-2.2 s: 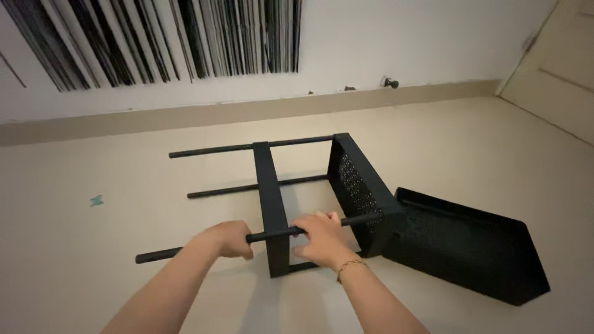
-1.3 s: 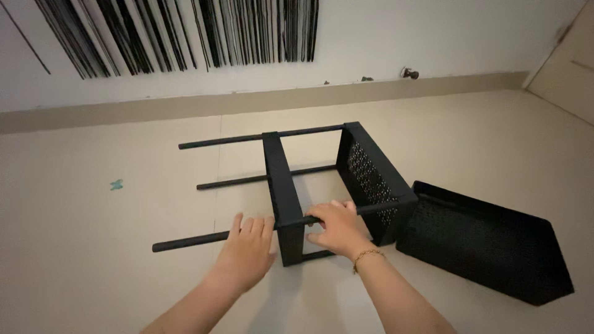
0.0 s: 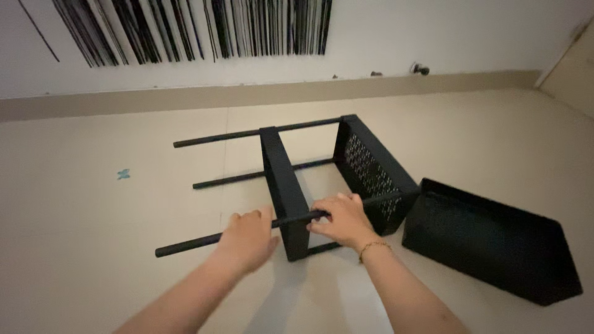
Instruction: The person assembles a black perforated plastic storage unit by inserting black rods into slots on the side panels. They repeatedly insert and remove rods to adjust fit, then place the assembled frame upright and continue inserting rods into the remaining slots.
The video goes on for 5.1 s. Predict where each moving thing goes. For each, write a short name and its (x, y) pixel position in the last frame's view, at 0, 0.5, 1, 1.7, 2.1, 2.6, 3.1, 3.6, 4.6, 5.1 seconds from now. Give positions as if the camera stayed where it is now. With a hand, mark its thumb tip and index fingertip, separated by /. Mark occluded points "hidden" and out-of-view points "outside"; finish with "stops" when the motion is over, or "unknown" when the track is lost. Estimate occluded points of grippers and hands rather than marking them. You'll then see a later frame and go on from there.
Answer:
black perforated storage rack frame: (327, 184) (325, 188) (323, 183) (293, 182) (293, 182) (293, 182) (329, 182) (277, 135) (222, 172) (224, 195)
black rod: (215, 238) (214, 249) (178, 271) (423, 211) (467, 228) (458, 232) hidden hidden hidden hidden
black rod: (228, 180) (228, 180) (228, 180) (228, 180) (228, 180) (228, 180) (228, 180) (144, 21) (360, 186) (378, 215)
black rod: (217, 138) (217, 138) (217, 138) (217, 138) (217, 138) (217, 138) (217, 138) outside (419, 126) (420, 158)
left hand: (274, 241)/(262, 222) (277, 242)/(259, 248) (229, 252)/(209, 265) (385, 172)/(372, 173) (426, 208)/(409, 195) (324, 171)/(319, 151) (254, 203)/(257, 196) (121, 139)/(75, 132) (294, 199)/(258, 194) (291, 169)/(271, 157)
right hand: (310, 231)/(319, 225) (305, 234)/(315, 226) (307, 232)/(313, 219) (454, 234)/(451, 231) (503, 252)/(506, 244) (452, 218)/(456, 209) (281, 212)/(300, 189) (329, 174)/(322, 147) (300, 175)/(313, 126) (323, 218)/(331, 210)

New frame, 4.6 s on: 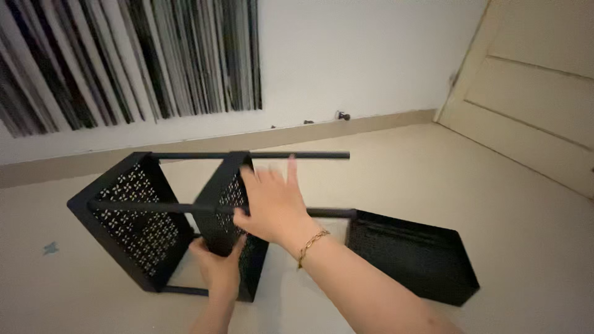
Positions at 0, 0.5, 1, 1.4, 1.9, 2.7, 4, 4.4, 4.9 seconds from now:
black perforated storage rack frame: (172, 223) (174, 245) (172, 246) (171, 247) (173, 253) (173, 249) (171, 242) (169, 240) (173, 245)
black rod: (292, 212) (314, 236) (319, 225) (315, 233) (317, 236) (317, 230) (319, 229) (317, 224) (310, 230)
black rod: (301, 155) (304, 177) stops
left hand: (244, 237)/(209, 238) (232, 207)/(214, 200) (242, 202)/(226, 209) (242, 202)/(229, 212) (245, 208)/(232, 217) (242, 204)/(231, 212) (241, 199)/(230, 207) stops
right hand: (234, 209)/(242, 167) (264, 246)/(271, 238) (263, 240)/(281, 233) (264, 246)/(282, 237) (278, 254)/(290, 241) (275, 256)/(282, 233) (293, 245)/(289, 231) (283, 236)/(281, 225) (273, 243)/(285, 245)

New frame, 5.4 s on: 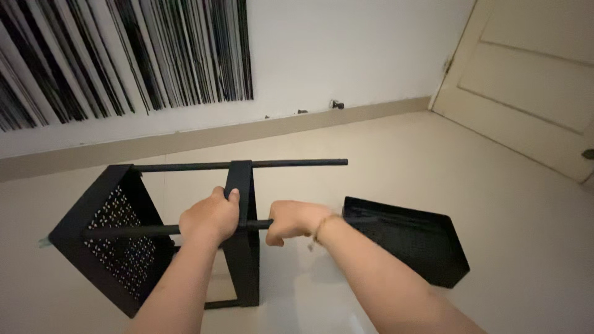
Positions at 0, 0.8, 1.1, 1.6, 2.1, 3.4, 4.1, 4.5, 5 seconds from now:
black rod: (306, 222) (304, 217) (308, 219) (308, 212) (306, 215) (299, 209) (306, 215) stops
left hand: (231, 195)/(219, 202) (227, 193)/(215, 203) (231, 191)/(219, 199) (227, 191)/(218, 203) (230, 188)/(218, 198) (220, 187)/(211, 199) (227, 190)/(217, 199) stops
right hand: (282, 240)/(289, 235) (270, 232)/(271, 217) (272, 233)/(277, 224) (272, 229)/(267, 215) (275, 233)/(268, 213) (291, 230)/(276, 211) (284, 231)/(278, 218) (277, 222)/(273, 211) (267, 229)/(276, 230)

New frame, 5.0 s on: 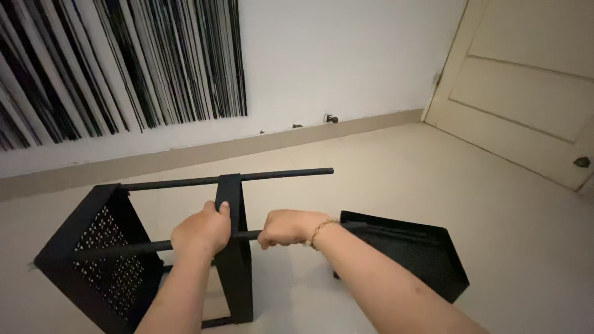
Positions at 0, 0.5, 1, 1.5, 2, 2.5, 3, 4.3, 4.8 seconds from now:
black perforated storage rack frame: (156, 257) (152, 256) (151, 254) (151, 252) (156, 249) (165, 252) (215, 233) (169, 252) (176, 265)
black rod: (299, 230) (300, 227) (298, 225) (298, 225) (299, 224) (361, 237) (396, 228) hidden hidden
black rod: (287, 173) (287, 173) (287, 173) (287, 173) (287, 173) (287, 173) (287, 173) (287, 173) (299, 233)
left hand: (221, 204)/(211, 213) (224, 203)/(213, 212) (220, 202)/(209, 210) (218, 203)/(208, 212) (222, 202)/(209, 211) (231, 204)/(216, 204) (362, 218)/(359, 215) (247, 210)/(223, 209) (232, 257)/(216, 271)
right hand: (263, 244)/(273, 245) (262, 244)/(278, 236) (262, 238)/(262, 226) (276, 237)/(274, 225) (269, 238)/(264, 219) (335, 236)/(331, 249) (387, 222)/(387, 236) (317, 212)/(309, 192) (279, 243)/(280, 237)

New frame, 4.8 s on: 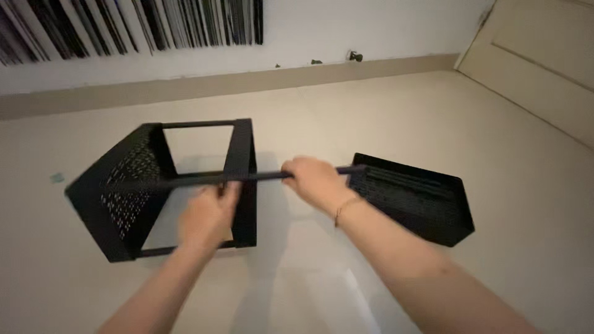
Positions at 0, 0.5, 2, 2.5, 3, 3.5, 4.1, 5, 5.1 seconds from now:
black perforated storage rack frame: (175, 190) (187, 197) (192, 193) (190, 192) (190, 196) (195, 195) (193, 194) (187, 191) (188, 192)
black rod: (304, 173) (307, 219) (309, 219) (307, 219) (309, 223) (313, 229) (311, 223) stops
left hand: (234, 189)/(219, 201) (256, 201)/(229, 194) (244, 197)/(228, 195) (246, 194)/(231, 197) (244, 197)/(223, 188) (249, 199)/(231, 190) (247, 196)/(229, 187) (243, 197)/(226, 194) (248, 195)/(231, 193)
right hand: (283, 180)/(284, 174) (281, 229)/(288, 220) (274, 227)/(287, 221) (271, 228)/(281, 220) (263, 222)/(283, 227) (259, 235)/(285, 238) (261, 228)/(282, 230) (262, 223)/(278, 220) (267, 234)/(282, 223)

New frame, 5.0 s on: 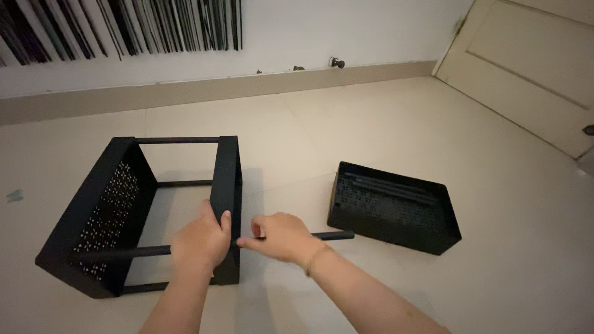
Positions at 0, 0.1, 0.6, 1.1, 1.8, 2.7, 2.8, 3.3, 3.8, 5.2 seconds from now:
right hand: (242, 244)/(261, 239) (248, 256)/(265, 241) (245, 249)/(266, 244) (240, 247)/(273, 256) (248, 245)/(278, 250) (253, 257)/(269, 240) (250, 249)/(274, 248) (252, 256)/(264, 242) (247, 252)/(260, 243) (244, 251)/(259, 239)

